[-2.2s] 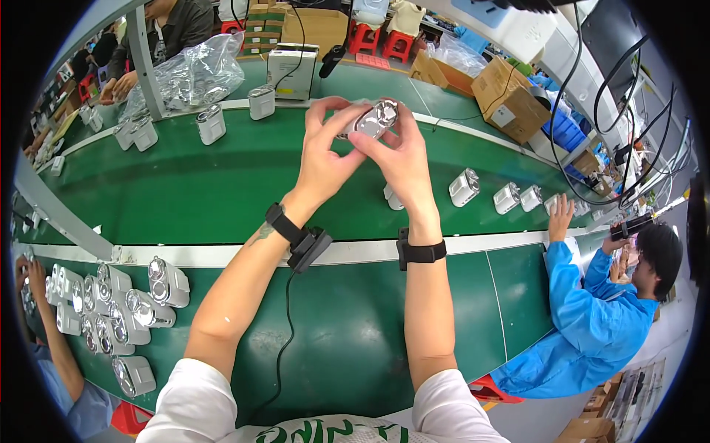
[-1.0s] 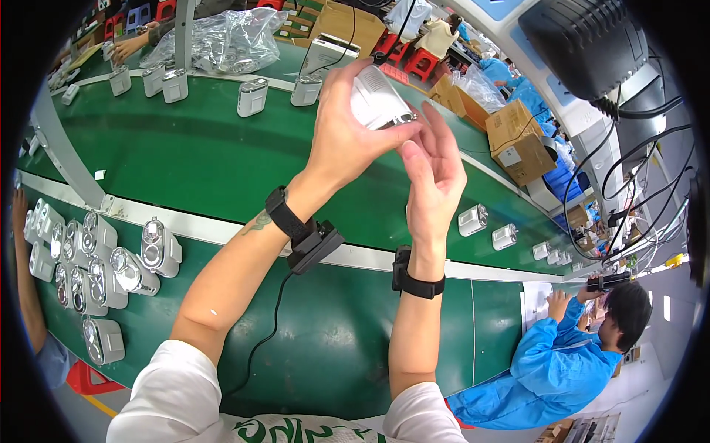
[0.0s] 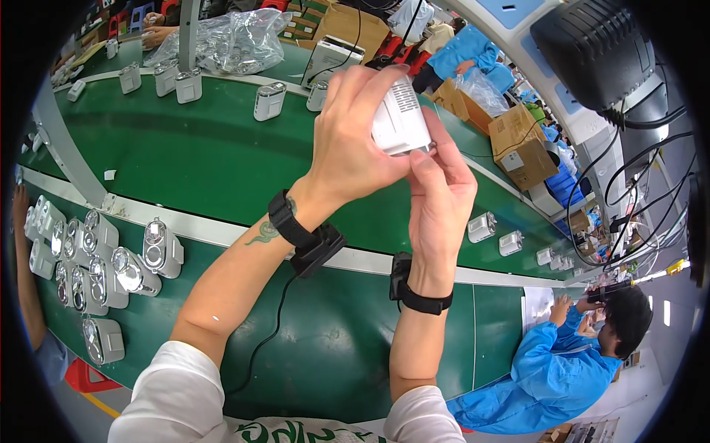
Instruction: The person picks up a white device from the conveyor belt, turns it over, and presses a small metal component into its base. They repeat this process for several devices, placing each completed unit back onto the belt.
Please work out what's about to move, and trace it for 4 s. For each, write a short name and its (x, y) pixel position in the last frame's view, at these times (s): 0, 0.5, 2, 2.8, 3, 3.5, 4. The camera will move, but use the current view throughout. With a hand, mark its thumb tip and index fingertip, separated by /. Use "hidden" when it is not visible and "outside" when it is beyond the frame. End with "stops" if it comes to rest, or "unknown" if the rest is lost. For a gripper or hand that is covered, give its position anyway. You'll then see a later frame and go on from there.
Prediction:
white device with chrome top: (399, 117) (380, 201) (406, 217) stops
white device with chrome top: (317, 96) (317, 96) (364, 154) (396, 107) (408, 110) (428, 118) (411, 148)
left hand: (416, 142)/(404, 75) (361, 122)/(337, 94) (386, 148)/(367, 132) (424, 132)/(394, 76) (432, 144)/(409, 62) (434, 145)/(438, 76) (433, 131)/(405, 121)
right hand: (414, 155)/(431, 115) (380, 209)/(397, 179) (373, 174)/(398, 138) (431, 153)/(445, 109) (429, 149)/(446, 106) (431, 155)/(447, 110) (392, 150)/(432, 112)

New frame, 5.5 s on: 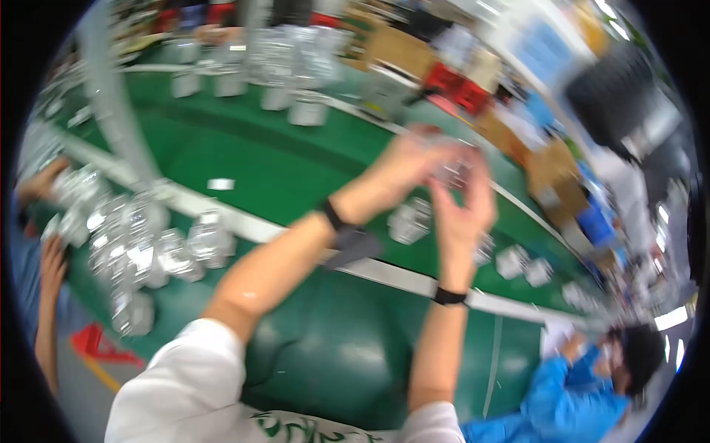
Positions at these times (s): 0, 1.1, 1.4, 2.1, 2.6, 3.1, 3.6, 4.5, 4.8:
white device with chrome top: (449, 163) (432, 134) (437, 142) (443, 141) (452, 166) (439, 192) (459, 177) (447, 161) (451, 166)
left hand: (460, 145)/(448, 131) (470, 163)/(455, 105) (470, 168)/(472, 109) (467, 166)/(465, 102) (473, 131)/(496, 147) (469, 201)/(498, 153) (525, 232)/(540, 135) (525, 253)/(568, 105) (528, 258)/(584, 107)
right hand: (436, 180)/(471, 147) (472, 172)/(480, 144) (466, 179)/(476, 144) (467, 176)/(480, 141) (440, 188)/(503, 141) (450, 227)/(518, 152) (502, 244)/(575, 160) (554, 241)/(542, 146) (559, 246)/(552, 144)

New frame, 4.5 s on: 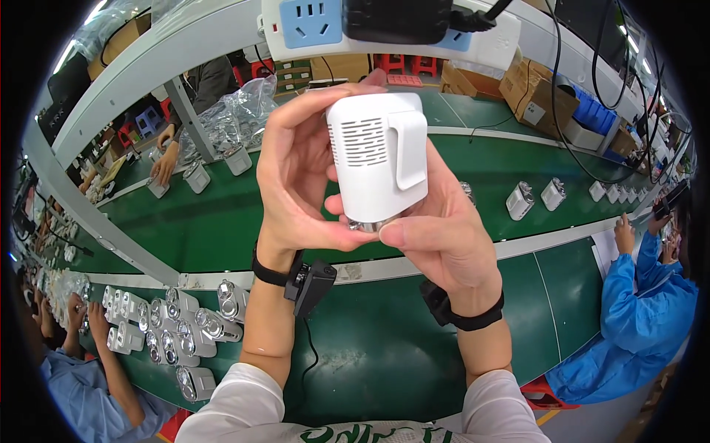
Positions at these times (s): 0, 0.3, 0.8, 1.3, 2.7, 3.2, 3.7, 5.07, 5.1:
white device with chrome top: (377, 158) (376, 161) (381, 165) (384, 149) (435, 210) stops
white device with chrome top: hidden hidden hidden hidden (374, 144) (412, 147) (379, 141) (364, 156) (364, 156)
left hand: (383, 247)/(334, 83) (376, 254)/(324, 81) (377, 234)/(356, 90) (369, 203)/(358, 92) (379, 151)/(373, 135) (419, 172)/(410, 125) (378, 147)/(364, 119) (372, 190)/(331, 113) (372, 192)/(332, 112)
right hand: (386, 230)/(376, 122) (384, 236)/(376, 117) (384, 244)/(380, 118) (368, 213)/(379, 117) (493, 164)/(505, 133) (399, 166)/(423, 127) (374, 174)/(385, 143) (372, 188)/(382, 133) (376, 185)/(386, 132)

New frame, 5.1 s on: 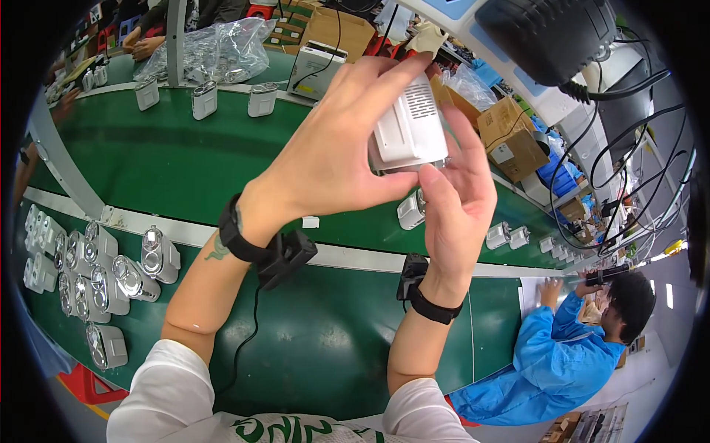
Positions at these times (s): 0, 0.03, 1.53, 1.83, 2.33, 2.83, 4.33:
white device with chrome top: (407, 124) (407, 124) (388, 117) (391, 122) (395, 132) (409, 169) hidden
white device with chrome top: (325, 106) (325, 106) (325, 106) (325, 106) (325, 106) (325, 106) (378, 124)
left hand: (411, 166)/(426, 58) (411, 168)/(428, 58) (399, 161)/(418, 50) (399, 160)/(425, 58) (396, 166)/(413, 73) (419, 127)/(407, 148) (394, 119)/(373, 101)
right hand: (424, 164)/(447, 110) (429, 162)/(453, 111) (399, 183)/(430, 108) (400, 180)/(428, 106) (403, 187)/(428, 121) (397, 180)/(424, 150) (376, 152)/(410, 115)

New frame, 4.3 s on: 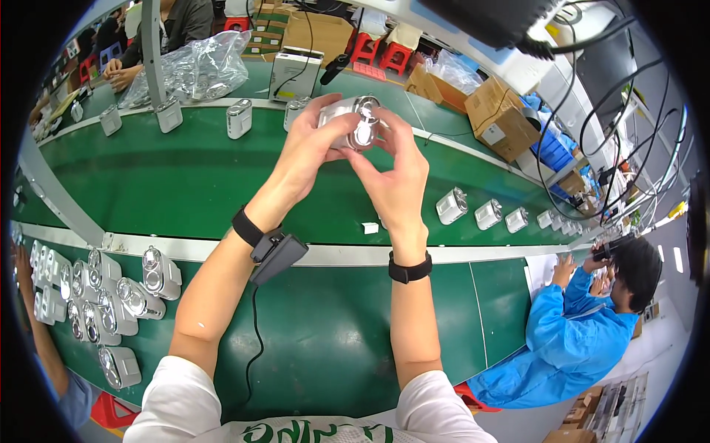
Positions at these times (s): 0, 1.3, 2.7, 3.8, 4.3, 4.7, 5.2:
white device with chrome top: (349, 122) (336, 121) (378, 161) (409, 142) (377, 124) (375, 169) (409, 206)
white device with chrome top: (295, 113) (295, 113) (295, 113) (295, 113) (295, 113) (295, 113) (384, 124)
left hand: (359, 115)/(342, 100) (352, 145)/(324, 75) (360, 209)/(384, 95) (376, 225)/(396, 62) (361, 174)/(367, 71) (385, 160)/(365, 148) (387, 132)/(374, 108)
right hand: (348, 150)/(376, 109) (346, 157)/(358, 109) (363, 196)/(390, 107) (392, 218)/(420, 94) (355, 180)/(391, 99) (366, 189)/(384, 146) (405, 205)/(416, 197)

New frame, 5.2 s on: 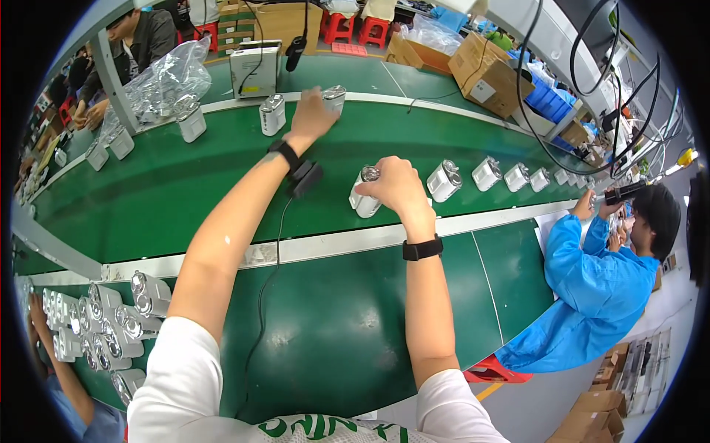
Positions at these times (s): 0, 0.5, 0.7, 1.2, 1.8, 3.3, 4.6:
white device with chrome top: (367, 190) (379, 189) (383, 193) (396, 242) (403, 295) (403, 295) hidden
white device with chrome top: (332, 102) (344, 107) (342, 104) (316, 119) (280, 189) (161, 259) (116, 253)
white device with chrome top: (272, 114) (272, 114) (272, 114) (284, 111) (258, 158) (128, 346) (128, 346)
left hand: (338, 111)/(318, 87) (348, 108)/(337, 94) (345, 107)/(335, 90) (316, 118)/(303, 111) (281, 190)/(267, 171) (199, 277)/(158, 215) (152, 269)/(67, 223)
right hand: (361, 190)/(376, 178) (366, 195)/(386, 182) (368, 198)/(389, 180) (397, 253)/(408, 225) (339, 240)/(356, 184) (197, 317)/(167, 275) (147, 292)/(135, 213)

